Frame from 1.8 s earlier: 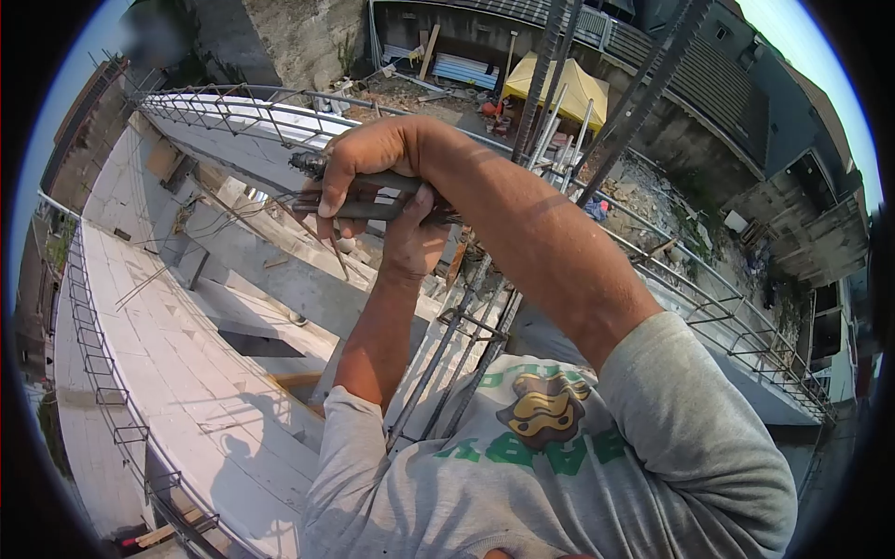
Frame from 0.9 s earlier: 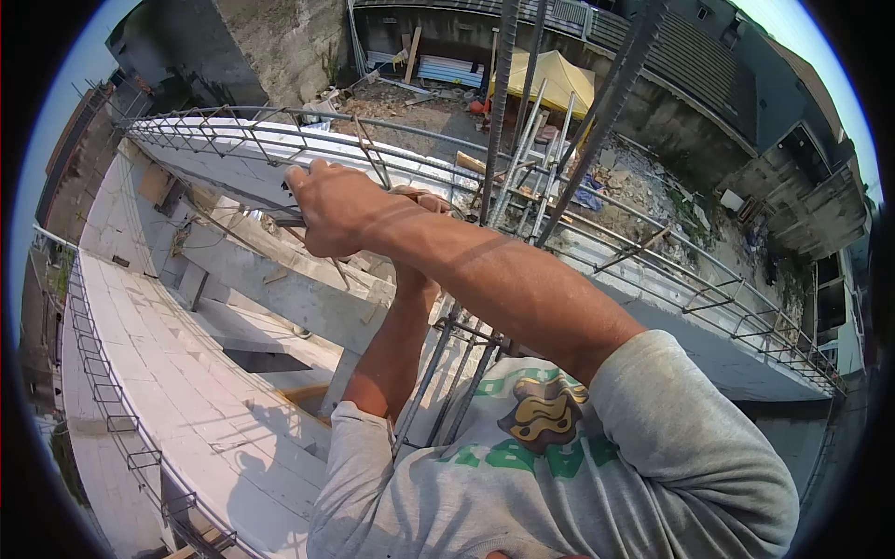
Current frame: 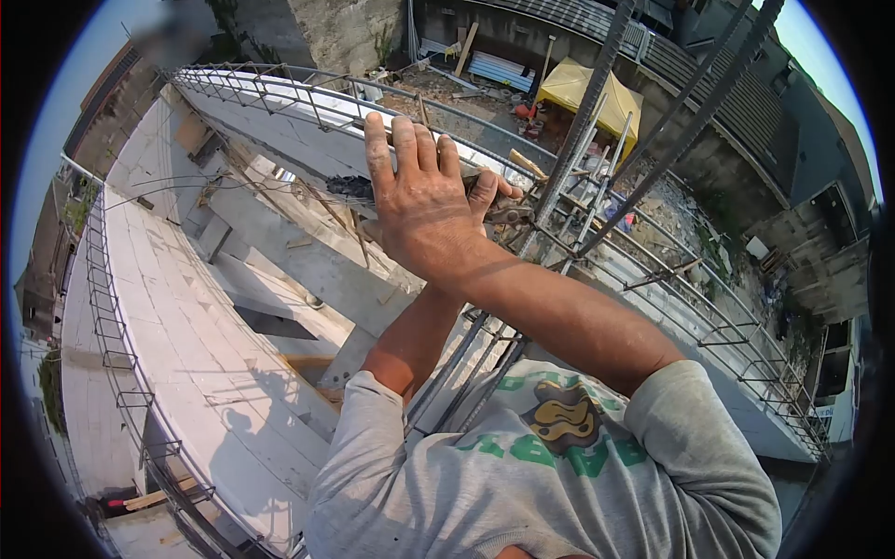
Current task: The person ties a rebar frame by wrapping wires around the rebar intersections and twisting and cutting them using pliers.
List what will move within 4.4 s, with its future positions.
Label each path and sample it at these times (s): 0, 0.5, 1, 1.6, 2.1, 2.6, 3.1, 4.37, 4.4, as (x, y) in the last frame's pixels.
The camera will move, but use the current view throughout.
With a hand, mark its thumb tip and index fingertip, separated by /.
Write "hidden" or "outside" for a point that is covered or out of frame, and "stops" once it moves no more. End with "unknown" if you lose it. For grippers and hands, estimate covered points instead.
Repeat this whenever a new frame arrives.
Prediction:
long-handled metal pliers: (468, 196) (346, 207) (419, 194) (369, 142) (472, 200) (412, 223) (479, 198) (467, 150) (463, 146)
thin tie wire: (231, 179) (307, 163) (297, 154) (318, 150) (319, 153) (286, 268) (279, 203) (384, 192) (382, 190)
left hand: (488, 170)/(507, 192) (472, 195)/(487, 189) (448, 188)/(461, 170) (439, 184)/(461, 169) (451, 166)/(466, 181) (458, 229)/(464, 193) (467, 181)/(469, 168) (428, 168)/(458, 160) (429, 167)/(461, 162)
right hand: (364, 218)/(383, 122) (377, 216)/(372, 183) (360, 193)/(385, 192) (355, 200)/(389, 122) (368, 190)/(376, 151) (345, 238)/(367, 243) (353, 203)/(363, 133) (397, 91)/(407, 83) (399, 89)/(412, 82)

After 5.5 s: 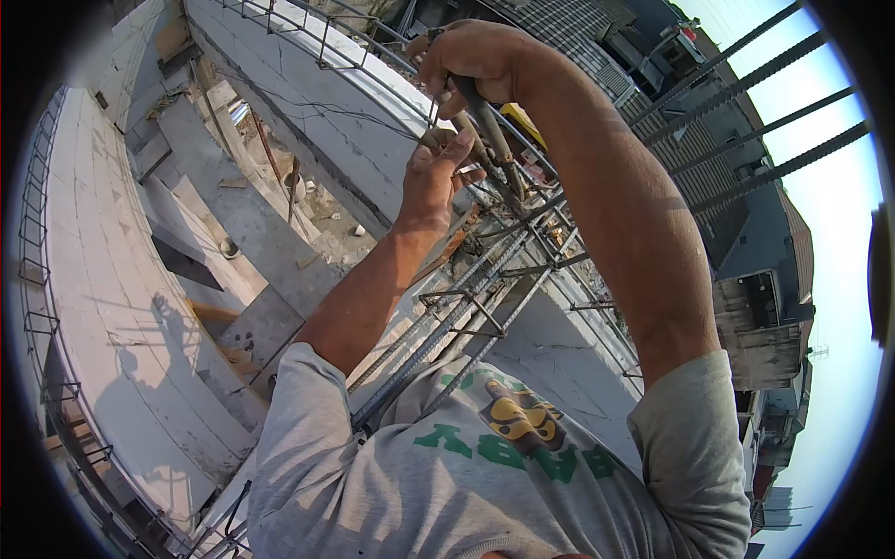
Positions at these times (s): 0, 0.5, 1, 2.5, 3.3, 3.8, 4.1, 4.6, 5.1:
long-handled metal pliers: (482, 129) (461, 137) (447, 147) (453, 132) (438, 141) (450, 141) (427, 129) (459, 142) (416, 154)
thin tie wire: (357, 116) (362, 128) (362, 145) (349, 52) hidden hidden hidden hidden (270, 182)
left hand: (464, 135)/(463, 138) (444, 142)/(455, 141) (436, 145)/(456, 144) (468, 130)/(474, 132) (463, 161)/(482, 146) (501, 151)/(503, 153) (493, 140)/(503, 146) (494, 134)/(501, 156) (463, 167)/(471, 153)
right hand: (429, 86)/(413, 69) (392, 103)/(397, 99) (358, 121)/(365, 128) (377, 99)/(407, 55) (376, 119)/(341, 124) (349, 91)/(360, 131) (356, 92)/(418, 52) (376, 100)/(400, 59) (349, 156)/(325, 163)

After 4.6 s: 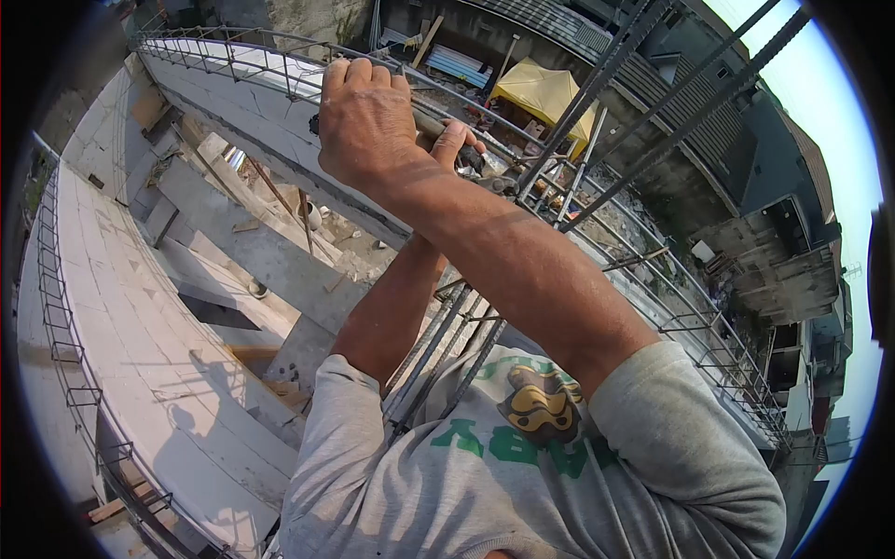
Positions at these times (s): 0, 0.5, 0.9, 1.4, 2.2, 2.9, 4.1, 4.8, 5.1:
long-handled metal pliers: (425, 137) (385, 160) (346, 93) (408, 160) (319, 144) (514, 131) (818, 267) (692, 272) (650, 318)
thin tie wire: hidden (260, 221) (287, 138) hidden hidden outside (415, 218) (461, 204) (463, 211)
left hand: (457, 121)/(471, 140) (435, 160)/(441, 145) (435, 136)/(449, 125) (448, 151)/(444, 143) (363, 148)/(372, 131) (408, 201)/(426, 162) (435, 170)/(437, 186) (474, 172)/(474, 185) (474, 173)/(478, 188)
right hand: (336, 120)/(348, 77) (320, 180)/(305, 190) (317, 172)/(351, 66) (354, 158)/(341, 141) (327, 165)/(370, 34) (482, 135)/(489, 121) (811, 284)/(786, 263) (691, 286)/(691, 271) (657, 321)/(651, 310)

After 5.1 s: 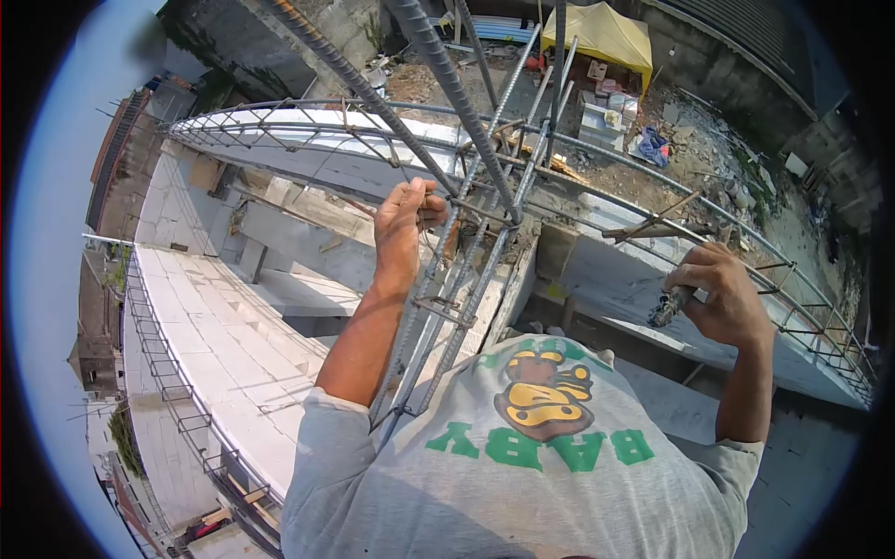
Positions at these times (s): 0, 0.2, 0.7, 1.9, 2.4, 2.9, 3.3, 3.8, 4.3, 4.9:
long-handled metal pliers: (674, 298) (667, 299) hidden hidden hidden (683, 282) stops
thin tie wire: (420, 221) (413, 219) (337, 247) (228, 301) (291, 260) (515, 321) (543, 308) (528, 304) (520, 273) (504, 256)
left hand: (414, 182)/(434, 190) (400, 175)/(424, 180) (336, 192)/(366, 197) (198, 280)/(239, 290) (281, 256)/(315, 248) (447, 214)/(452, 199) (465, 230)/(465, 214) (465, 230)/(466, 217) (461, 225)/(465, 218) (479, 197)/(469, 208)
right hand: (688, 300)/(675, 287) (677, 308)/(662, 279) (617, 308)/(608, 252) (203, 261)/(196, 263) (331, 292)/(327, 282) (572, 383)/(578, 387) (588, 364)/(593, 366) (564, 340)/(570, 341) (535, 321)/(540, 315) (510, 303)/(514, 300)

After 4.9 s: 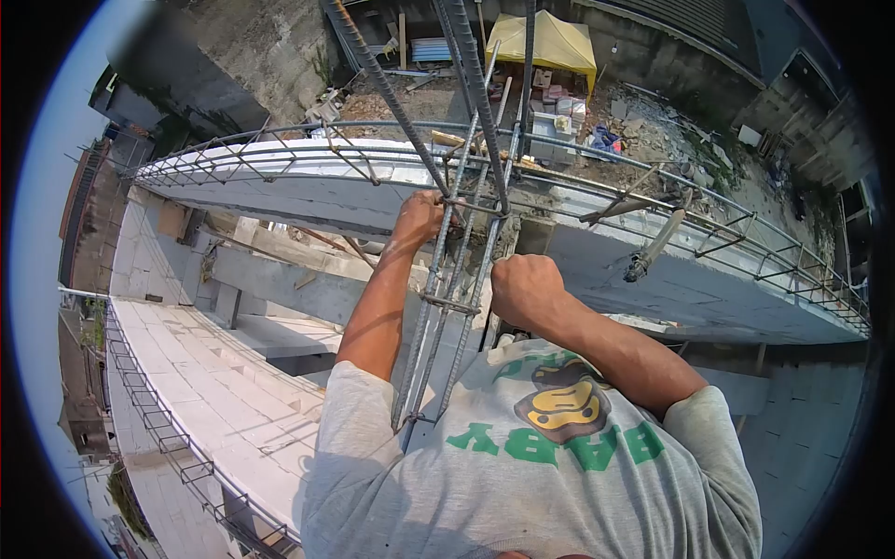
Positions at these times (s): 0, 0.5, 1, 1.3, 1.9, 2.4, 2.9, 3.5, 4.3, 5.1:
long-handled metal pliers: (657, 243) (657, 243) (657, 243) (657, 243) (657, 243) (657, 243) (657, 243) (687, 231) (717, 207) (565, 230)
thin tie wire: (492, 252) (500, 255) (523, 279) (524, 286) (522, 283) (522, 266) (431, 291) (417, 264) (470, 242) (487, 231)
left hand: (460, 202)/(451, 214) (447, 206)/(449, 218) (429, 228)/(426, 222) (439, 207)/(460, 207) (435, 207)/(451, 220) (376, 204)/(407, 200) (391, 227)/(437, 271) (381, 202)/(431, 245) (445, 179)/(486, 229) (499, 236)/(544, 193)
right hand: (506, 290)/(509, 288) (515, 289)/(518, 286) (552, 307)/(553, 302) (552, 312)/(551, 305) (558, 320)/(555, 312) (571, 325)/(556, 309) (565, 295)/(574, 264) (708, 204)/(693, 208) (701, 189)/(688, 203) (586, 332)/(600, 311)

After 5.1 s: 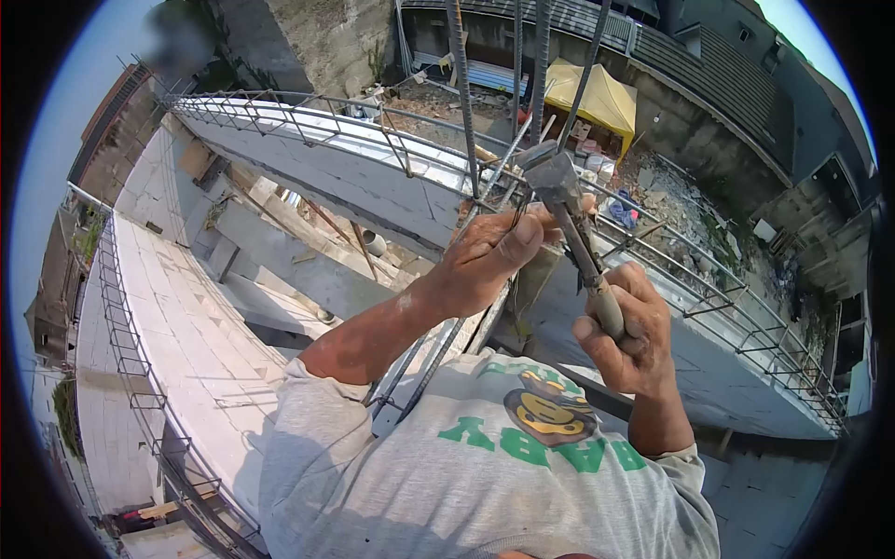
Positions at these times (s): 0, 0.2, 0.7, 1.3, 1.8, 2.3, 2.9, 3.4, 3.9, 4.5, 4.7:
long-handled metal pliers: (578, 240) (516, 195) (366, 143) (402, 183) (408, 187) (426, 211) (394, 170) (392, 192) (427, 226) (357, 174) (437, 221)
thin tie wire: (517, 217) (453, 211) (369, 220) (424, 245) (429, 244) (431, 243) (443, 254) (435, 260) (409, 277) (407, 264) (409, 273)
left hand: (531, 216)/(568, 203) (454, 181)/(518, 180) (336, 163)/(385, 168) (380, 202)/(410, 209) (383, 201)/(412, 208) (390, 203)/(423, 207) (406, 205)/(437, 205) (390, 210)/(421, 208) (363, 215)/(394, 222) (353, 213)/(384, 217) (353, 217)/(383, 221)
right hand: (579, 329)/(593, 314) (535, 281)/(557, 257) (400, 215)/(412, 147) (413, 190)/(417, 171) (415, 190)/(417, 168) (427, 202)/(439, 184) (406, 181)/(421, 160) (407, 197)/(412, 181) (425, 209)/(424, 199) (389, 182)/(390, 171) (436, 203)/(434, 193)

